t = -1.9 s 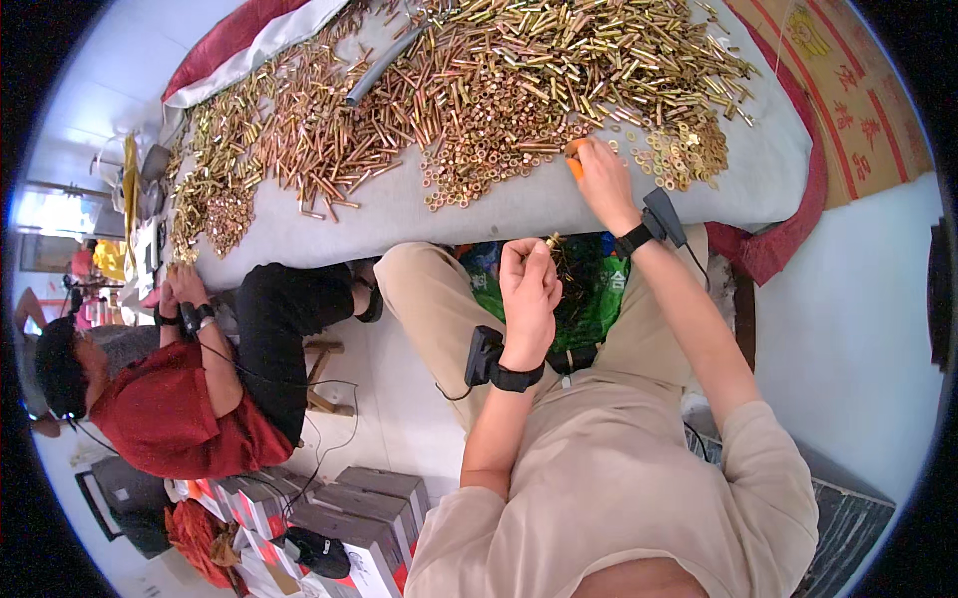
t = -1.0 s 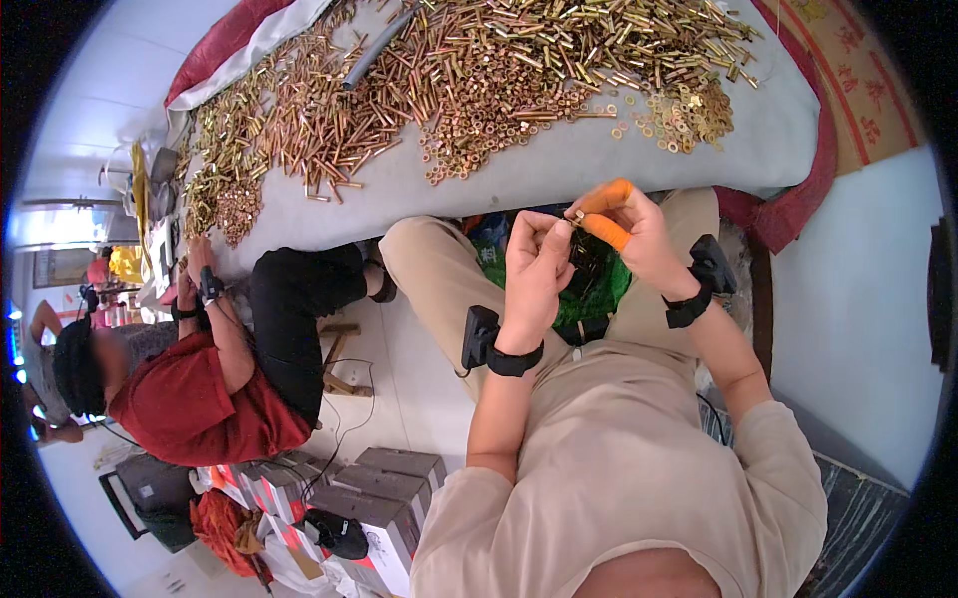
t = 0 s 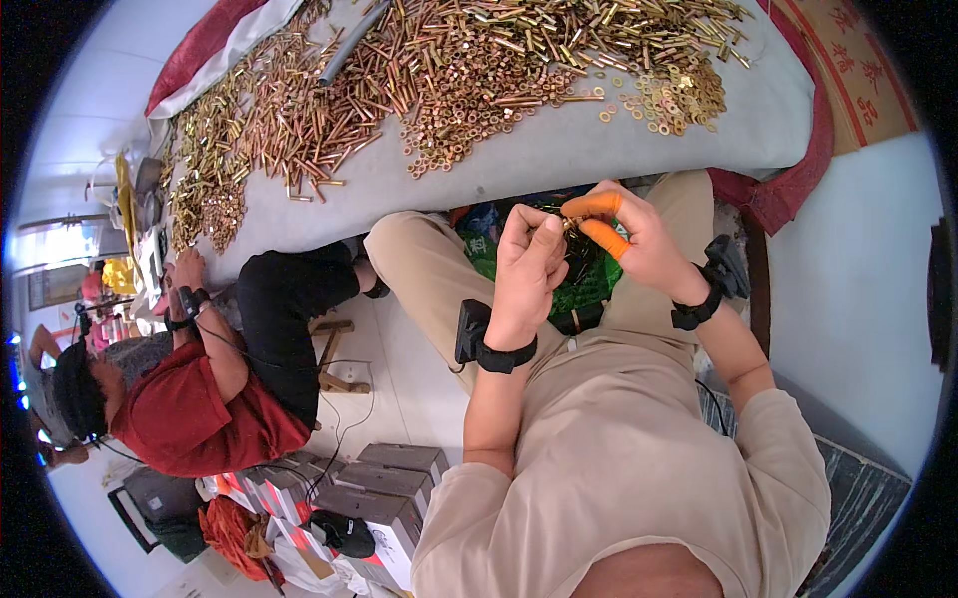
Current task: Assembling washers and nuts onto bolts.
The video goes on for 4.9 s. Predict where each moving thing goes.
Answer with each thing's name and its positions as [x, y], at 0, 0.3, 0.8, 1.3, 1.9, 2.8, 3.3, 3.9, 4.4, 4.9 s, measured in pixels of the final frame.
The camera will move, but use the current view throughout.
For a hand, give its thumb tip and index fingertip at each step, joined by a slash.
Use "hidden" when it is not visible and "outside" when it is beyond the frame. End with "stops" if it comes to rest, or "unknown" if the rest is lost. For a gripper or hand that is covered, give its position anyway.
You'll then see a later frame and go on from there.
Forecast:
brass bolt with sleeve and washer: [567, 224] [565, 222] [568, 222] [570, 226] [573, 226] [579, 228] [579, 227] [603, 227] [597, 225] [592, 223]
brass hex nut: [573, 221] [571, 221] [574, 218] [578, 221] [579, 219] [584, 225] [588, 222] [609, 222] hidden hidden
left hand: [554, 216]/[549, 234] [553, 213]/[548, 231] [553, 217]/[547, 233] [557, 218]/[552, 235] [561, 221]/[556, 238] [568, 219]/[562, 234] [567, 219]/[558, 237] [591, 227]/[585, 236] [586, 227]/[579, 234] [584, 218]/[575, 228]
right hand: [587, 227]/[575, 213] [590, 229]/[575, 210] [584, 231]/[577, 210] [588, 229]/[582, 208] [585, 224]/[581, 211] [588, 221]/[595, 219] [596, 233]/[586, 211] [604, 221]/[581, 200] [607, 232]/[576, 209] [595, 222]/[594, 213]

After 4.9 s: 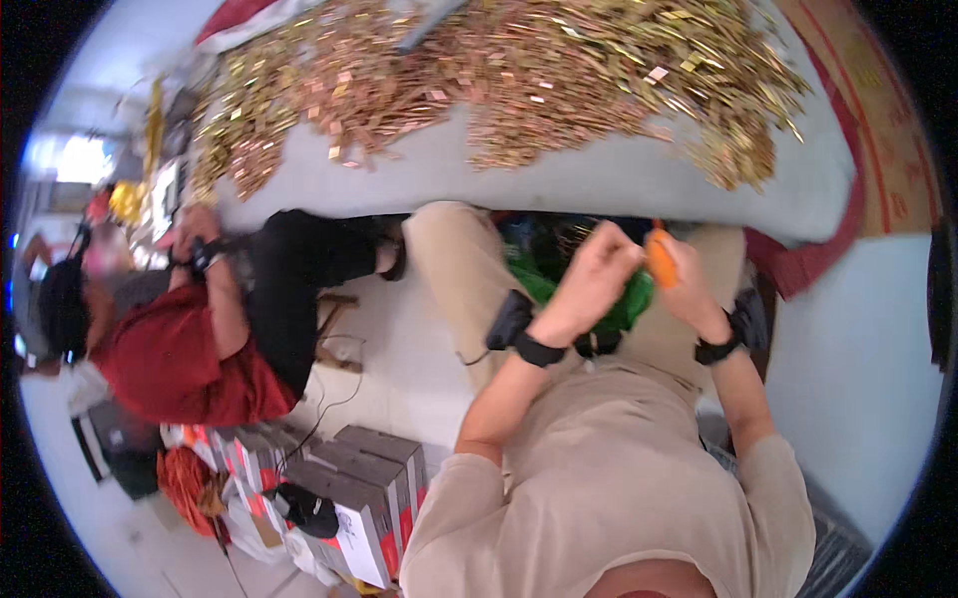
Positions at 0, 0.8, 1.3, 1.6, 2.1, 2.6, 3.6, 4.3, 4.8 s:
brass bolt: hidden hidden hidden [573, 170] [627, 237] [619, 240] [617, 235] [609, 213] [607, 208]
brass sleeve tube: hidden hidden hidden [676, 124] [659, 228] [656, 231] [621, 232] hidden hidden
flat brass washer: hidden hidden hidden hidden hidden hidden [635, 213] [611, 210] [608, 207]
left hand: [640, 250]/[628, 258] [425, 131]/[422, 124] [449, 129]/[439, 125] [576, 180]/[575, 178] [626, 240]/[626, 236] [625, 241]/[626, 232] [624, 231]/[620, 231] [603, 214]/[602, 220] [599, 211]/[598, 217]
right hand: [645, 256]/[645, 248] [690, 194]/[685, 186] [685, 118]/[697, 115] [679, 137]/[687, 131] [670, 239]/[670, 223] [673, 242]/[669, 225] [650, 214]/[642, 200] [630, 180]/[631, 163] [633, 136]/[637, 129]

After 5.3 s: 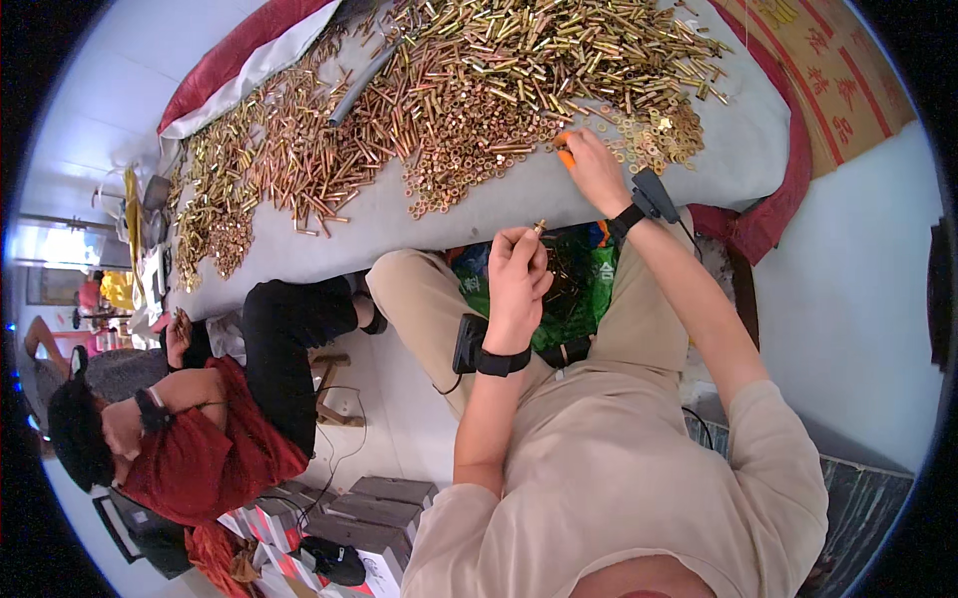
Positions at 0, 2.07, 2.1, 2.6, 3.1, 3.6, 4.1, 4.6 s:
brass bolt: [539, 229] [540, 235] [539, 235] [565, 263] hidden hidden hidden hidden
brass hex nut: [558, 142] [546, 230] [543, 230] hidden hidden hidden hidden hidden
brass bolt: hidden hidden hidden hidden hidden hidden [496, 231] [536, 227]
left hand: [532, 232]/[530, 239] [554, 248]/[552, 251] [549, 248]/[548, 250] [558, 265]/[552, 269] [393, 183]/[385, 168] [377, 172]/[372, 164] [493, 241]/[491, 230] [526, 234]/[529, 233]
right hand: [565, 152]/[565, 143] [592, 259]/[561, 237] [597, 265]/[562, 242] [570, 263]/[574, 255] [594, 252]/[592, 269] [601, 175]/[597, 179] [578, 123]/[583, 113] [584, 220]/[583, 203]

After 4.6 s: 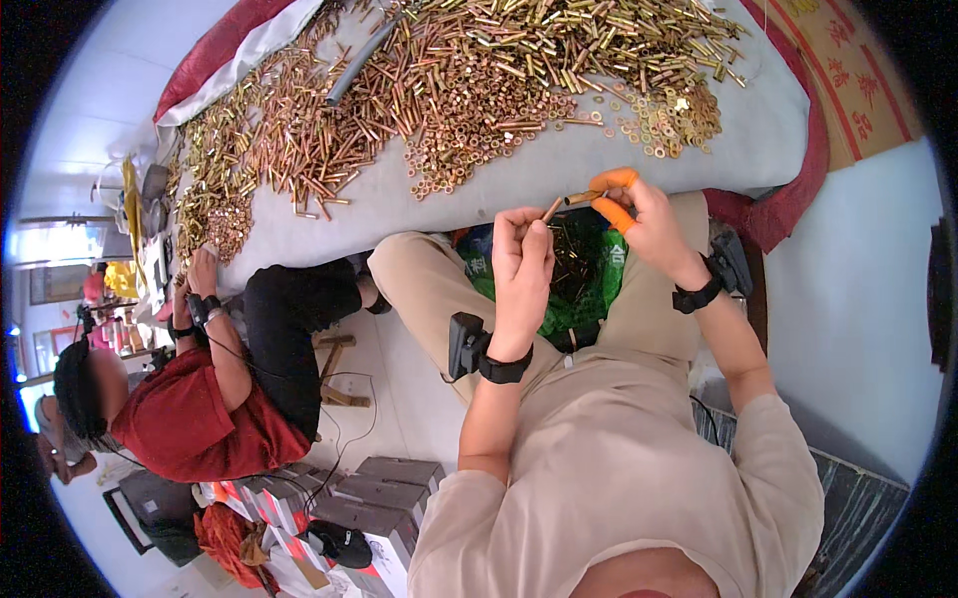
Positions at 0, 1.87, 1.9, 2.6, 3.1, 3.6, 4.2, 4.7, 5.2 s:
brass bolt: [549, 212] [560, 247] [559, 248] [570, 218] [550, 220] [556, 219] [577, 232] [578, 240] [585, 226]
brass sleeve tube: [582, 197] [563, 244] [562, 245] hidden hidden hidden hidden hidden hidden
flat brass washer: hidden hidden hidden [571, 213] [551, 218] [558, 217] [578, 230] [581, 239] [573, 232]
brass hex nut: hidden hidden hidden hidden hidden [563, 213] [584, 225] [585, 237] [590, 223]
left hand: [538, 220]/[541, 218] [568, 240]/[569, 242] [567, 239]/[568, 241] [565, 221]/[564, 226] [540, 222]/[541, 232] [546, 219]/[547, 230] [566, 229]/[561, 243] [567, 236]/[562, 250] [574, 223]/[573, 226]
right hand: [600, 204]/[599, 186] [614, 166]/[617, 143] [613, 170]/[616, 148] [586, 220]/[581, 205] [571, 133]/[571, 120] [574, 219]/[570, 205] [593, 228]/[590, 212] [593, 237]/[585, 223] [597, 234]/[575, 218]

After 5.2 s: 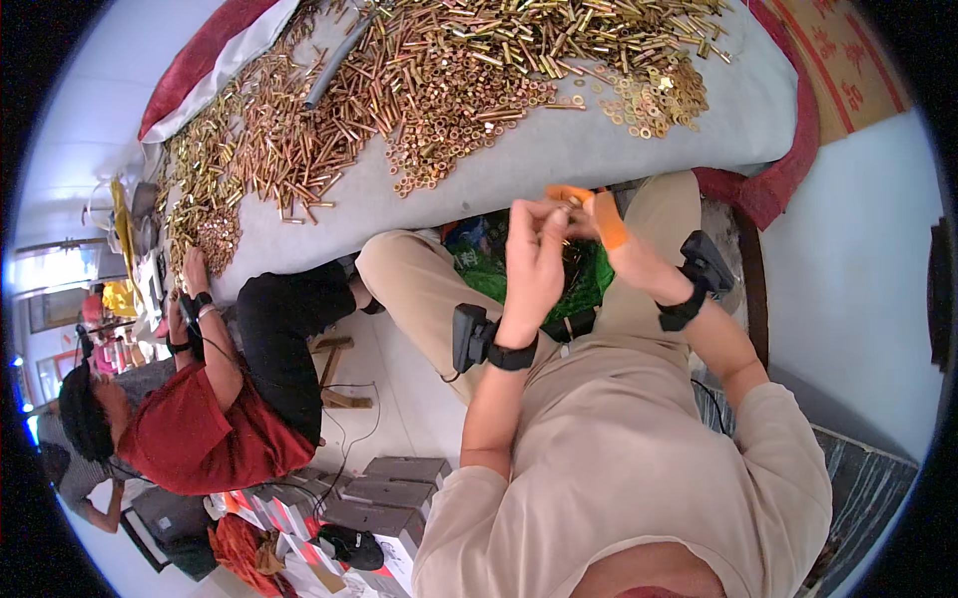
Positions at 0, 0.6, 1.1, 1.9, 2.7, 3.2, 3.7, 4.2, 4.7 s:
brass bolt: [569, 212] [545, 214] [581, 229] hidden hidden hidden hidden hidden hidden
brass hex nut: [575, 209] [553, 211] hidden hidden hidden hidden hidden hidden hidden
handful of brass bolts: hidden hidden hidden hidden [505, 202] [524, 223] [523, 229] [526, 221] [536, 229]
brass sleeve tube: hidden hidden hidden [583, 72] [567, 181] [571, 208] [564, 221] [563, 230] [559, 228]
left hand: [558, 210]/[556, 213] [536, 215]/[535, 225] [574, 218]/[565, 217] [502, 121]/[492, 122] [524, 206]/[526, 199] [545, 228]/[543, 221] [543, 231]/[539, 226] [541, 216]/[557, 219] [552, 230]/[552, 234]
right hand: [582, 220]/[559, 205] [590, 241]/[578, 209] [588, 222]/[607, 253] [597, 85]/[599, 83] [579, 189]/[578, 171] [591, 215]/[587, 198] [587, 229]/[584, 213] [579, 231]/[573, 206] [597, 171]/[596, 165]

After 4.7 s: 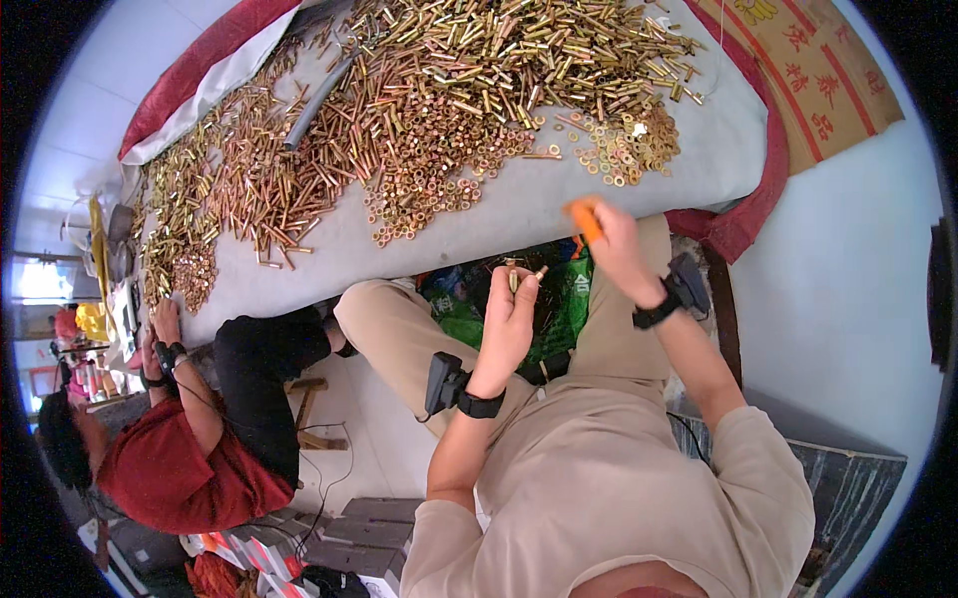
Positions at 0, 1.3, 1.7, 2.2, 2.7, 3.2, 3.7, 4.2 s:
handful of brass bolts: [513, 280] [447, 262] [460, 274] [487, 272] [496, 274] [486, 279] [503, 281] [481, 285]
brass hex nut: hidden hidden [497, 232] [527, 262] [532, 267] [529, 272] [540, 277] [517, 267]
left hand: [529, 281]/[529, 284] [477, 265]/[477, 268] [480, 262]/[480, 270] [508, 268]/[505, 280] [519, 268]/[516, 279] [510, 269]/[505, 281] [529, 275]/[523, 287] [500, 269]/[499, 279]
right hand: [573, 221]/[572, 214] [503, 183]/[501, 170] [509, 229]/[506, 222] [532, 264]/[531, 254] [537, 267]/[527, 260] [541, 277]/[521, 262] [548, 276]/[540, 266] [573, 303]/[529, 275]

